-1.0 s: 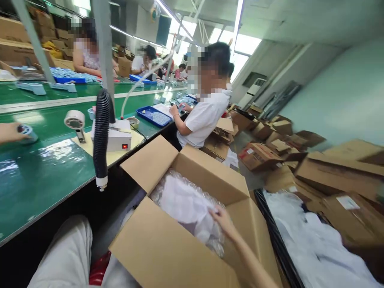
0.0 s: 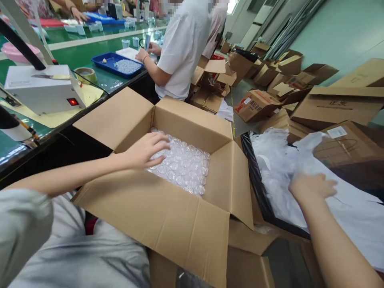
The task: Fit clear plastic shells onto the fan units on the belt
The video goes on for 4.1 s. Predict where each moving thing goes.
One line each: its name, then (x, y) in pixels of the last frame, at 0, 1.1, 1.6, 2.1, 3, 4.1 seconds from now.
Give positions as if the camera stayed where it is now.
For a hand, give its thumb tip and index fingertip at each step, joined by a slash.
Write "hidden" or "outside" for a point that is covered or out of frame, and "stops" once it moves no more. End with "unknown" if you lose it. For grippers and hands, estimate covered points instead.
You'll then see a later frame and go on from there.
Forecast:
bunch of clear plastic wrappers: hidden (166, 155) (166, 153) (168, 159) (171, 150) (160, 161)
left hand: (161, 161)/(165, 154) (166, 148)/(168, 150) (167, 149)/(165, 150) (169, 149)/(168, 148) (163, 143)/(167, 143) (159, 159)/(159, 155)

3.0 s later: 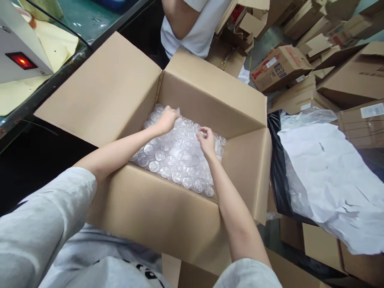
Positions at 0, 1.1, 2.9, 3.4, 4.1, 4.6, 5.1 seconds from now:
bunch of clear plastic wrappers: (180, 134) (166, 145) hidden (161, 140) (175, 140) (172, 137) (176, 139)
left hand: (171, 126)/(175, 126) (165, 143)/(164, 138) unknown
right hand: (189, 137)/(190, 131) (193, 146)/(191, 148) (190, 155)/(191, 156) (200, 145)/(202, 149) (192, 144)/(191, 144) (198, 156)/(202, 147) (202, 153)/(204, 155)

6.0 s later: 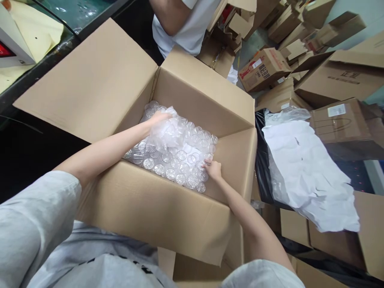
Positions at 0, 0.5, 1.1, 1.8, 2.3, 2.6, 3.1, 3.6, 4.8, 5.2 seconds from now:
bunch of clear plastic wrappers: (167, 132) (185, 146) (166, 131) (169, 138) (174, 151) (179, 143) (172, 167) hidden (187, 147) (187, 147)
left hand: (170, 120)/(172, 121) (178, 154)/(187, 137) (161, 123)/(169, 119) (164, 131)/(169, 129) (168, 147)/(174, 145) (175, 140)/(177, 137) (159, 171)/(169, 163) unknown
right hand: (201, 158)/(203, 159) (196, 149)/(194, 149) (171, 177)/(168, 171) (174, 162)/(176, 162) (183, 151)/(184, 153) (188, 140)/(185, 138) (181, 179)/(177, 176) (185, 158)/(188, 161) (200, 148)/(200, 147) (188, 141)/(192, 138)

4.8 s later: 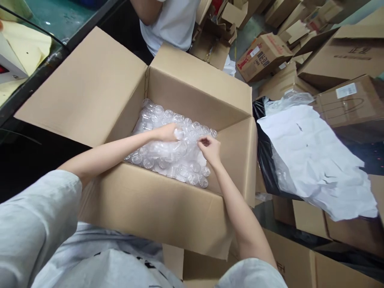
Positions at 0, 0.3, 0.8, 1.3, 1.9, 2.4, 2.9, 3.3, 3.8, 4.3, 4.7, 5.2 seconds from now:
bunch of clear plastic wrappers: (183, 144) (183, 144) (167, 135) (167, 133) (184, 156) (178, 148) (175, 141) (180, 147) (165, 111) (167, 114) (170, 113) (173, 136)
left hand: (175, 141)/(181, 142) (185, 144)/(191, 138) (170, 125)/(167, 124) (171, 125)/(169, 123) (180, 156)/(188, 147) (182, 142)/(181, 143) (177, 131)/(180, 128) (182, 144)/(185, 139) (159, 102)/(157, 103) (161, 106)/(158, 107) (161, 107)/(163, 109) unknown
right hand: (197, 144)/(197, 143) (184, 138)/(188, 136) (194, 185)/(187, 169) (193, 168)/(192, 168) (189, 155)/(187, 156) (198, 186)/(197, 176) (198, 169)/(201, 171) (190, 136)/(187, 135) (164, 156)/(159, 149) (148, 168)/(145, 157) (155, 154)/(152, 155) (178, 130)/(177, 129)

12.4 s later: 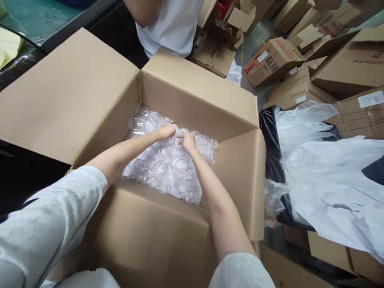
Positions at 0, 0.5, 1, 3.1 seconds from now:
small bunch of clear plastic wrappers: (176, 136) (183, 138) (172, 143) (147, 137)
left hand: (174, 138)/(173, 135) (175, 134)/(178, 126) (181, 136)/(180, 132) (160, 134)/(159, 127)
right hand: (175, 139)/(177, 136) (189, 137)/(187, 139) (190, 178)/(191, 180) (193, 151)/(193, 156)

